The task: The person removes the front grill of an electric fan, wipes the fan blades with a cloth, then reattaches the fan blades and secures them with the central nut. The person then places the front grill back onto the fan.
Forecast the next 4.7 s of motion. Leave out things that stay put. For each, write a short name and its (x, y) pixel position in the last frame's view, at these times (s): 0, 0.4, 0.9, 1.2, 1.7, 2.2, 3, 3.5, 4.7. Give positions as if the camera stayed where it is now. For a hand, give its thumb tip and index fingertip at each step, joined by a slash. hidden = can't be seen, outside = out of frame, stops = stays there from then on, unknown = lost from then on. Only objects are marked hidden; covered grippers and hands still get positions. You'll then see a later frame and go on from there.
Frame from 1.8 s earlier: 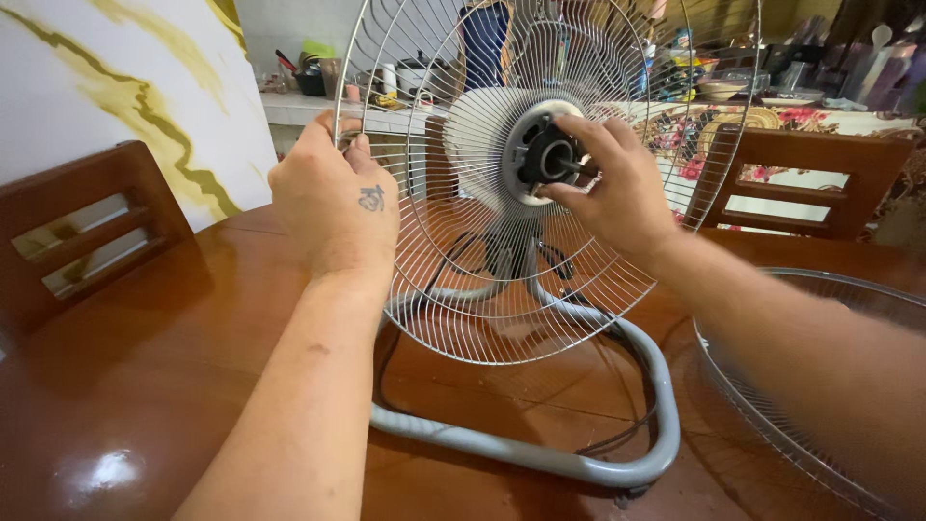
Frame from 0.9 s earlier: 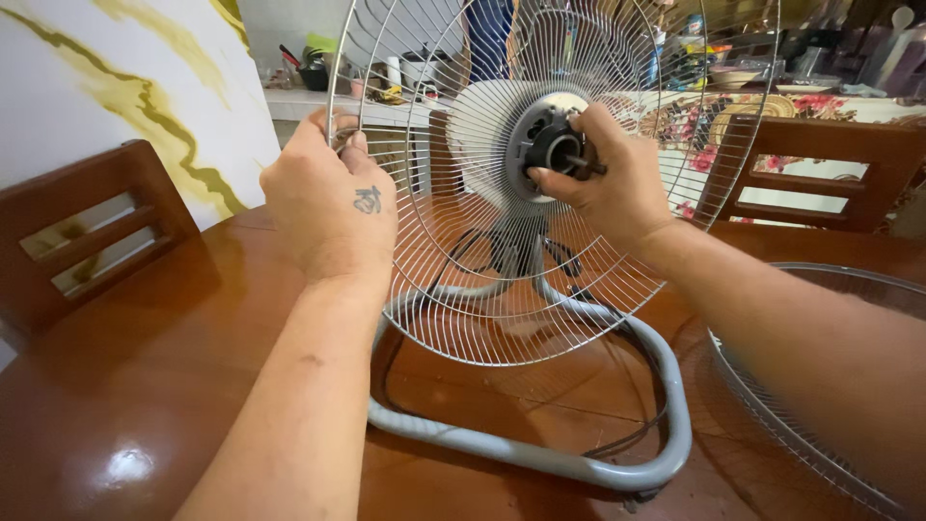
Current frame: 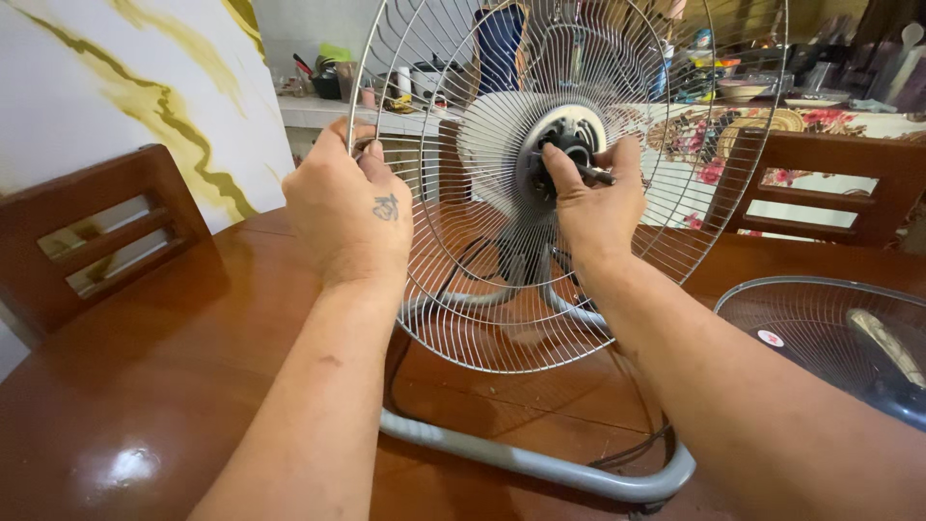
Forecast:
left hand: (372, 150)/(369, 108) (374, 150)/(371, 129) (373, 151)/(370, 125) (371, 151)/(366, 117) (371, 154)/(368, 117) (369, 156)/(367, 136) stops
right hand: (549, 150)/(592, 163) (552, 145)/(594, 167) (540, 177)/(594, 166) (543, 189)/(570, 129) (543, 171)/(582, 141) (554, 201)/(585, 135) (558, 206)/(553, 145) (556, 204)/(554, 142) (543, 192)/(571, 134)

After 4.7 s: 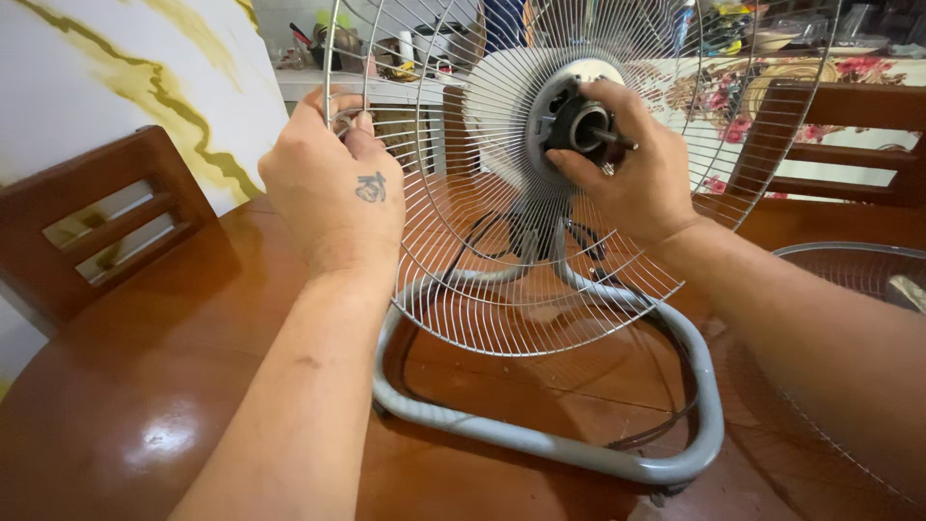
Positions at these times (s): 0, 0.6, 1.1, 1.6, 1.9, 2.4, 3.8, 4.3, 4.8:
left hand: (357, 122)/(355, 102) (357, 123)/(352, 103) (358, 125)/(352, 103) (354, 129)/(353, 101) (359, 124)/(353, 99) (354, 121)/(352, 99) (357, 122)/(352, 105) (360, 123)/(344, 118) (382, 170)/(320, 123)
right hand: (555, 160)/(587, 91) (566, 166)/(568, 96) (573, 168)/(593, 96) (555, 157)/(584, 99) (551, 155)/(590, 100) (546, 134)/(596, 96) (567, 166)/(594, 86) (577, 179)/(606, 103) (581, 183)/(617, 119)

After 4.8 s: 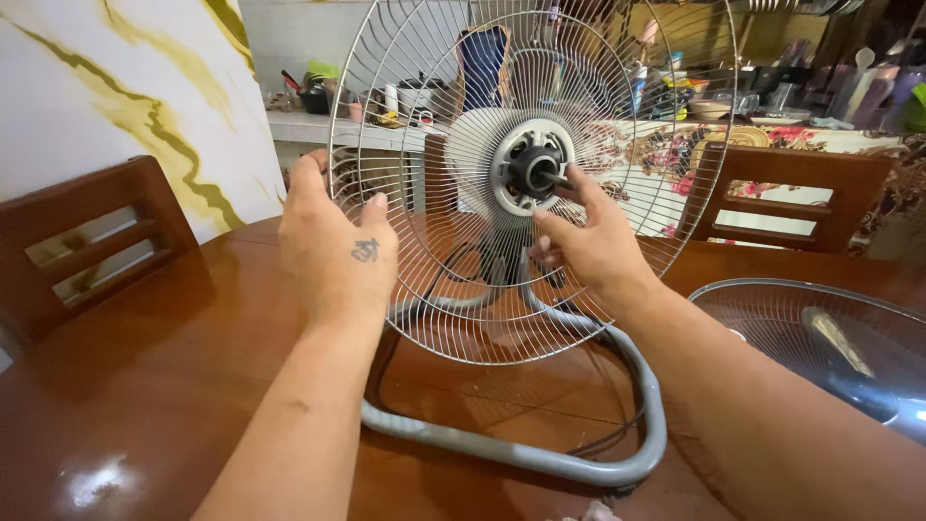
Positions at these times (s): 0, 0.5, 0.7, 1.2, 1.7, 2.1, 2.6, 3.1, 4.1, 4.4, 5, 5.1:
left hand: (377, 198)/(329, 159) (416, 216)/(317, 155) (440, 230)/(326, 160) (544, 282)/(458, 207) (663, 359)/(600, 285) (769, 387)/(709, 297) (848, 442)/(791, 346) (828, 409)/(779, 369) (826, 373)/(805, 379) (809, 371)/(775, 374) (746, 312)/(716, 311) (690, 278)/(653, 263)
right hand: (540, 214)/(569, 164) (580, 245)/(589, 215) (608, 274)/(603, 249) (684, 314)/(666, 295) (774, 343)/(749, 329) (881, 363)/(856, 349) outside (873, 397)/(905, 365) (841, 394)/(885, 368) (841, 390)/(883, 369) (821, 275)/(846, 250) (789, 247)/(815, 217)

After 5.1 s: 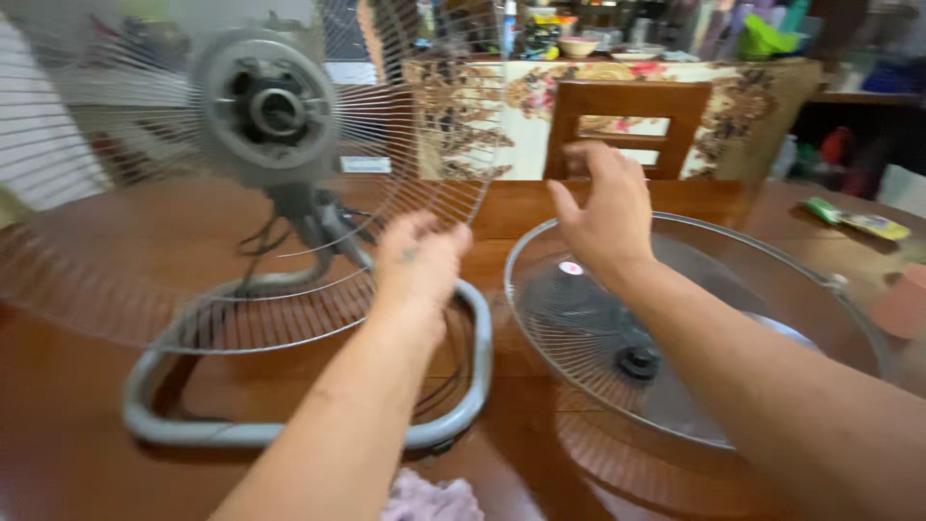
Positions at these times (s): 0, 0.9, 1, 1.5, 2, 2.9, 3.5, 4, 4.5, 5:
black plastic lock nut: (271, 110) (270, 120) (269, 118) (273, 123) (278, 119) (275, 119) (266, 119) (257, 122) (252, 121) (249, 116)
left hand: (463, 229)/(436, 216) outside outside outside outside outside outside outside outside outside
right hand: (554, 187)/(571, 154) (269, 163)/(245, 87) (266, 166)/(232, 85) (287, 167)/(221, 116) (285, 161)/(235, 103) (289, 166)/(237, 105) (287, 160)/(211, 135) stops

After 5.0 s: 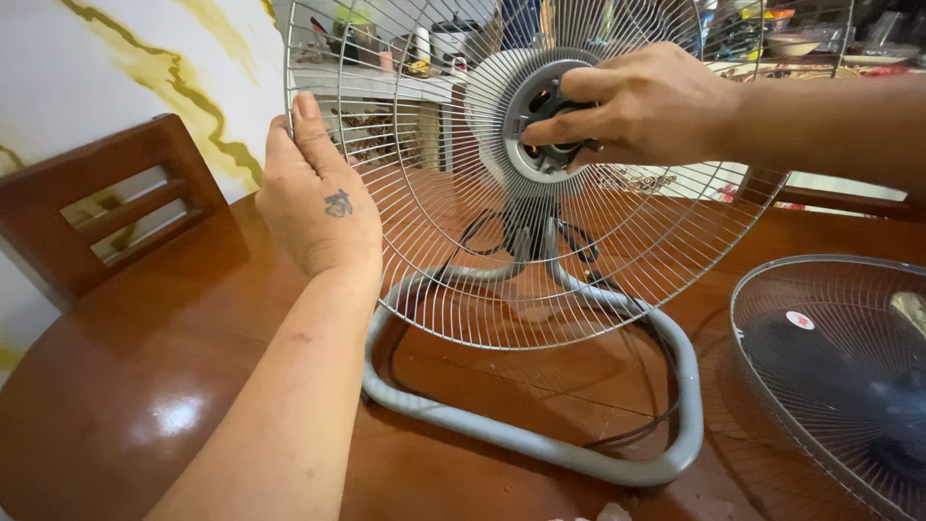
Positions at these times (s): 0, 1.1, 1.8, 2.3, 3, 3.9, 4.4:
left hand: (298, 97)/(332, 133) (301, 100)/(329, 130) (301, 102)/(329, 135) (305, 105)/(327, 131) (305, 101)/(326, 131) (326, 91)/(261, 97) (556, 107)/(484, 63)
right hand: (581, 171)/(527, 143) (585, 172)/(533, 121) (580, 181)/(524, 142) (583, 179)/(531, 141) (581, 184)/(534, 131) (595, 213)/(602, 112) (700, 257)/(734, 163)

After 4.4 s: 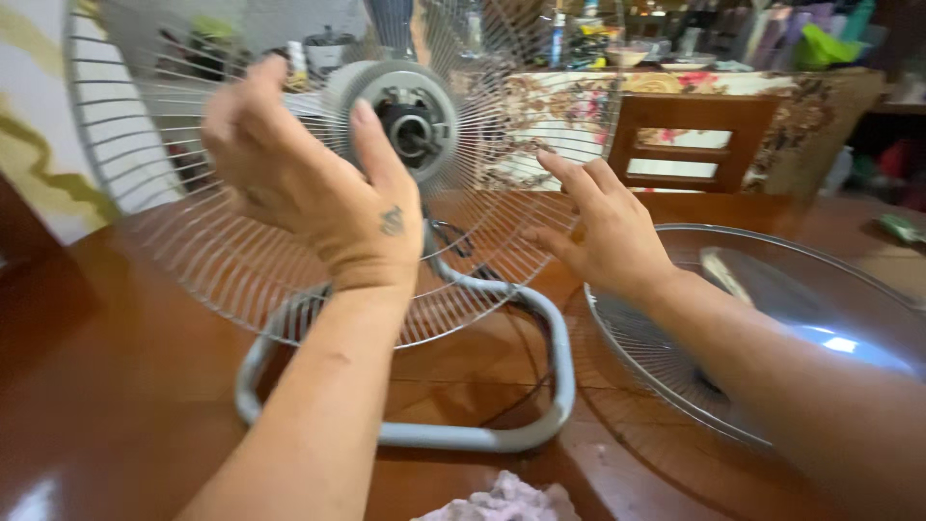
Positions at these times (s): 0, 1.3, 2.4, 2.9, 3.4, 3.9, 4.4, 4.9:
translucent fan blade: (760, 318) (760, 318) (757, 301) (825, 209) (729, 193) (594, 209) (497, 239) (459, 293)
left hand: (369, 116)/(283, 78) (661, 312)/(641, 305) (553, 297)/(550, 296) (505, 269)/(504, 268) (489, 171)/(495, 197) (344, 133)/(370, 152) (231, 130)/(259, 140) (235, 157)/(260, 170)
right hand: (533, 239)/(545, 158) (778, 358)/(806, 304) (749, 334)/(749, 284) (803, 250)/(837, 178) (690, 236)/(757, 149) (563, 256)/(640, 156) (489, 295)/(567, 183) outside/(477, 496)

